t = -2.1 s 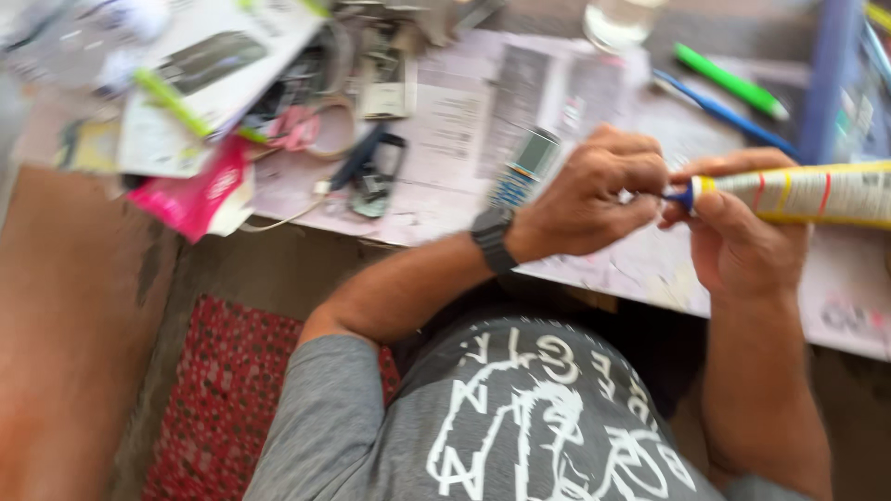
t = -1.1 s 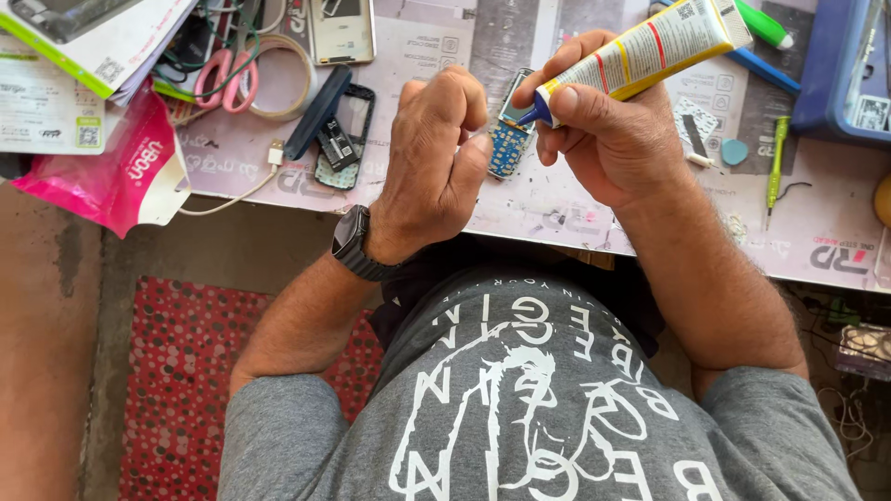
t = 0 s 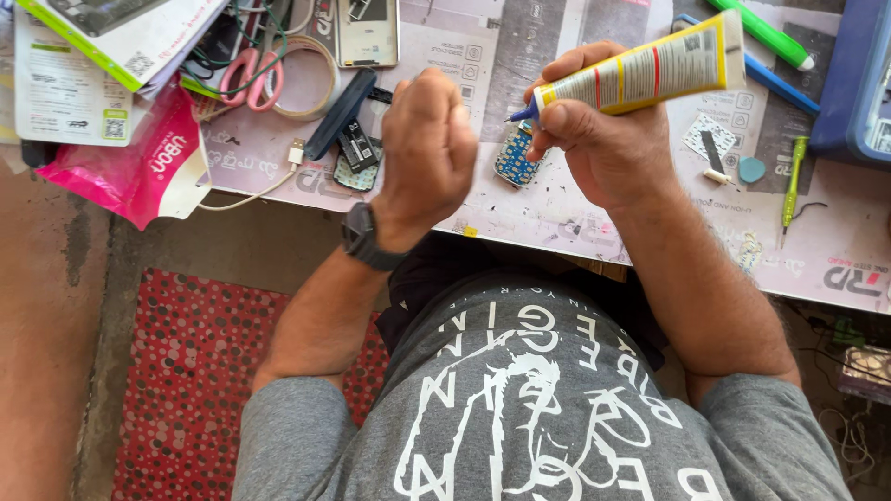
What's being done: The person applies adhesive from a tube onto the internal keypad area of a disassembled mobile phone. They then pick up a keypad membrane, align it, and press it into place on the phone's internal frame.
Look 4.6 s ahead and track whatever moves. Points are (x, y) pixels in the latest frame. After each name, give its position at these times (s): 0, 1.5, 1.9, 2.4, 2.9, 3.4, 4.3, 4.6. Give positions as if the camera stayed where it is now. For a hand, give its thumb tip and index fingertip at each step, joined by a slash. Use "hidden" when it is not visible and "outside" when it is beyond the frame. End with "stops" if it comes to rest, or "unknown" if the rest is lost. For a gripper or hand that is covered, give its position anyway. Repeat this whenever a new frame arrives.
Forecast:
yellow adhesive tube with blue nozzle: (633, 77) (590, 127) (587, 120) (567, 141) (588, 140) (559, 115) (569, 104) (572, 101)
left hand: (456, 110)/(454, 118) (429, 142)/(435, 167) (450, 187)/(445, 183) (451, 175)/(438, 183) (441, 191)/(429, 217) (459, 181)/(453, 180) (454, 187)/(438, 198) (463, 180)/(459, 174)
right hand: (549, 114)/(554, 74) (523, 178)/(525, 125) (530, 178)/(529, 127) (501, 195)/(502, 155) (528, 200)/(527, 149) (508, 179)/(501, 132) (513, 158)/(509, 120) (524, 143)/(521, 109)

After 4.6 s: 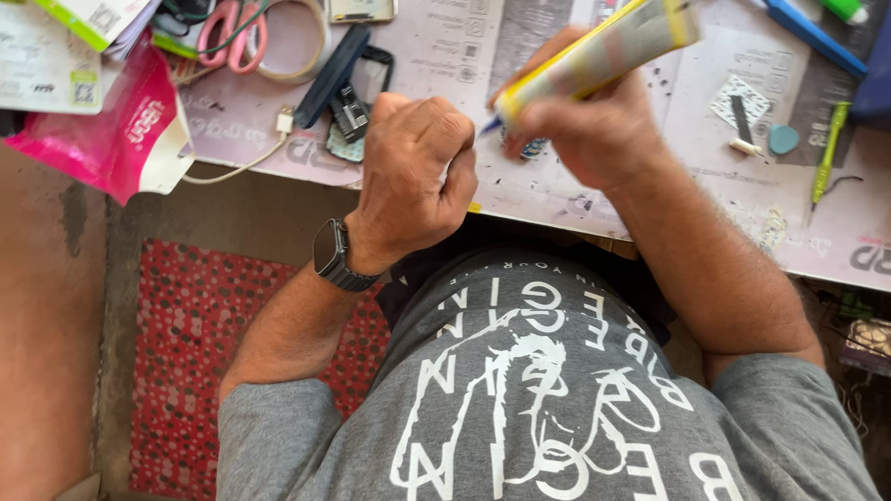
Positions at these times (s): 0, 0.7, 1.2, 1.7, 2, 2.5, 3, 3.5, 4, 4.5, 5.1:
yellow adhesive tube with blue nozzle: (593, 61) (710, 52) (776, 20) outside outside (689, 21) (675, 35) (661, 26) stops
disassembled phone with blue keypad board: (526, 143) (550, 88) (548, 76) (574, 29) (586, 41) (583, 67) (572, 68) stops
left hand: (469, 150)/(466, 144) (563, 116)/(530, 41) (584, 61)/(564, 58) outside/(611, 2) outside/(630, 7) (569, 9)/(612, 33) (563, 10)/(606, 43) (558, 8)/(612, 44) stops
right hand: (537, 109)/(535, 70) (712, 44)/(677, 59) (767, 20)/(727, 23) outside (686, 1)/outside (637, 51)/(660, 14) (621, 63)/(642, 31) (617, 54)/(628, 38) stops

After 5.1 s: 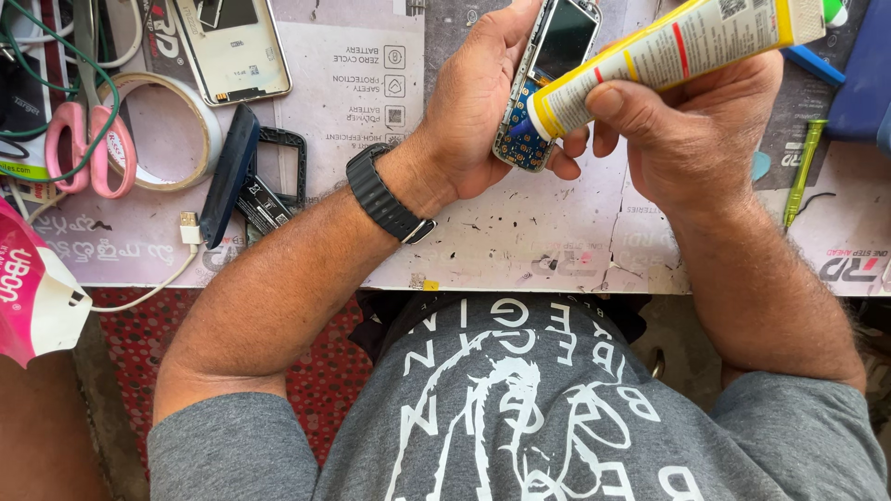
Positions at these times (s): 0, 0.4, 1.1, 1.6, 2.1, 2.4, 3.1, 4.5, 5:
yellow adhesive tube with blue nozzle: (671, 53) (676, 46) (676, 45) (686, 31) (694, 21) (700, 18) (711, 10) (701, 55) (680, 58)
left hand: (518, 2)/(602, 57) (515, 0)/(597, 56) outside/(602, 21) outside outside outside (519, 4)/outside outside/(598, 26) outside/(603, 32)
right hand: (606, 96)/(626, 58) (611, 89)/(628, 58) (613, 88)/(633, 49) (621, 73)/(645, 31) (627, 65)/(649, 32) (630, 57)/(652, 19) (644, 47)/(662, 3) (620, 97)/(639, 54) (601, 103)/(622, 62)

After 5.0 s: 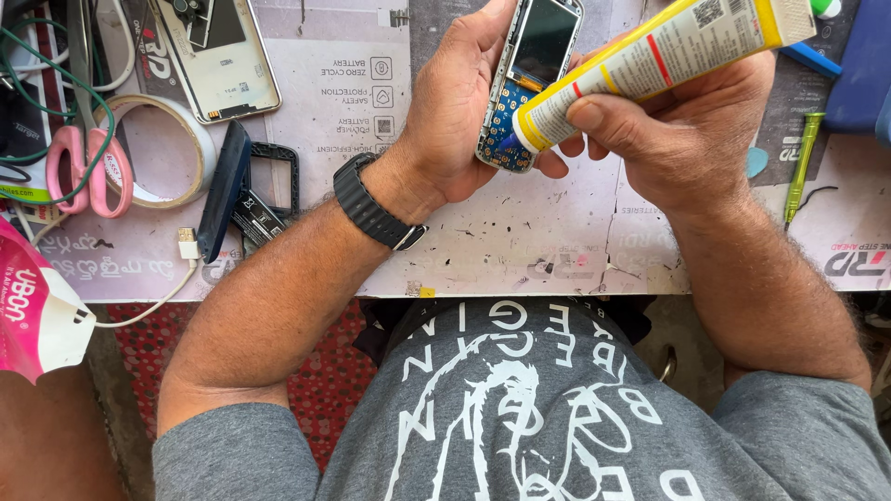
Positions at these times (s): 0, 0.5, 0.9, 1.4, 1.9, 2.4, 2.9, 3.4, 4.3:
yellow adhesive tube with blue nozzle: (657, 58) (662, 53) (667, 45) (679, 26) (687, 15) (695, 8) (694, 6) (666, 46) (685, 25)
left hand: (486, 2)/(585, 34) (484, 3)/(578, 27) (492, 4)/(583, 26) (496, 8)/(580, 1) (492, 2)/outside (496, 1)/(585, 2) (499, 3)/(585, 8) (489, 1)/outside (487, 5)/outside
right hand: (580, 106)/(601, 65) (583, 102)/(607, 70) (592, 89)/(619, 50) (605, 72)/(637, 16) (610, 59)/(638, 12) (616, 52)/(639, 13) (611, 47)/(625, 23) (586, 95)/(611, 54) (605, 67)/(637, 21)

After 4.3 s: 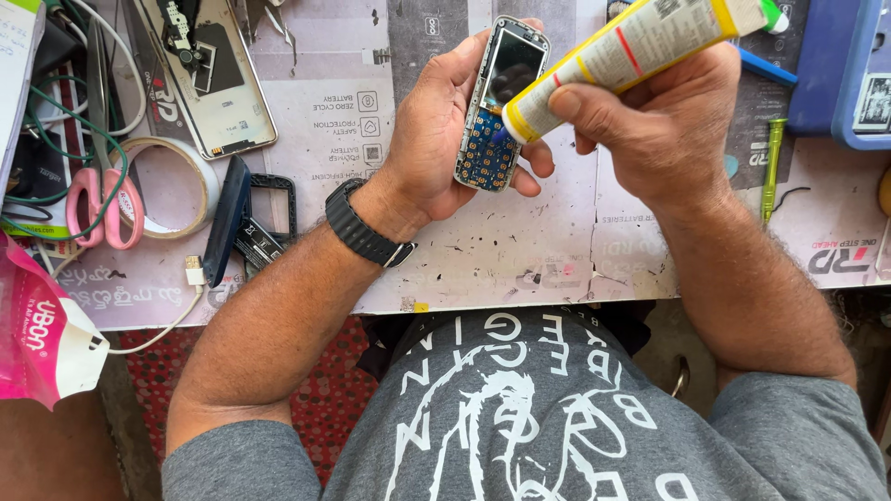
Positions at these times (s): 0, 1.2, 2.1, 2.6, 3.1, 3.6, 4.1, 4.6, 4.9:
yellow adhesive tube with blue nozzle: (631, 53) (656, 41) (624, 85) (626, 86) (620, 97) (611, 96) (614, 97) (614, 98) (623, 100)
left hand: (459, 43)/(538, 26) (461, 39)/(542, 30) (452, 33)/(544, 68) (450, 38)/(544, 65) (452, 34)/(544, 58) (453, 35)/(544, 57) (450, 35)/(548, 53) (453, 33)/(548, 64) (446, 31)/(535, 60)
right hand: (564, 92)/(590, 50) (587, 76)/(610, 47) (551, 133)/(569, 93) (553, 135)/(571, 94) (549, 143)/(568, 92) (542, 143)/(563, 88) (546, 144)/(566, 89) (548, 144)/(568, 94) (555, 139)/(573, 96)

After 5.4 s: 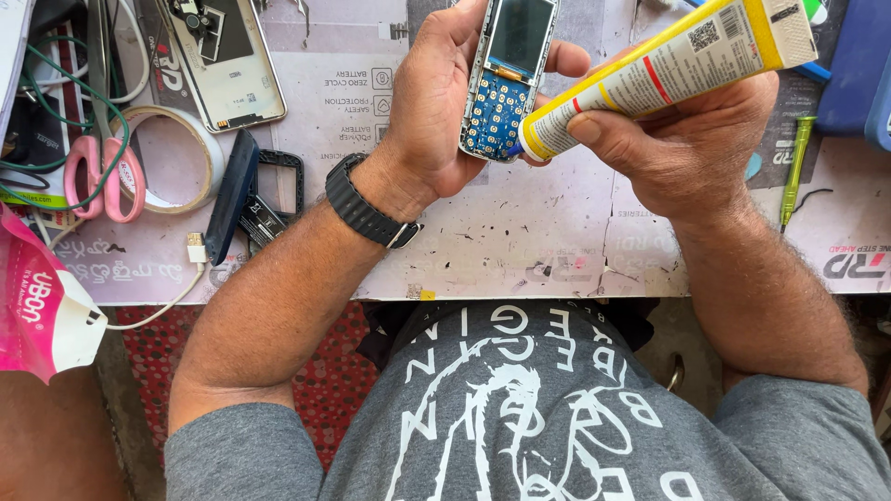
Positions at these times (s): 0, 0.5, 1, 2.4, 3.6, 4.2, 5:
yellow adhesive tube with blue nozzle: (663, 77) (680, 54) (670, 52) (681, 33) (710, 11) (688, 69) (687, 62)
left hand: outside/(553, 25) (475, 5)/(567, 24) (475, 5)/(566, 13) (483, 6)/(570, 8) (485, 5)/(570, 20) (479, 2)/(574, 42) (479, 3)/(565, 31)
right hand: (581, 122)/(610, 71) (591, 101)/(614, 62) (586, 105)/(617, 61) (596, 80)/(622, 50) (625, 57)/(648, 18) (601, 124)/(628, 71) (598, 111)/(625, 65)

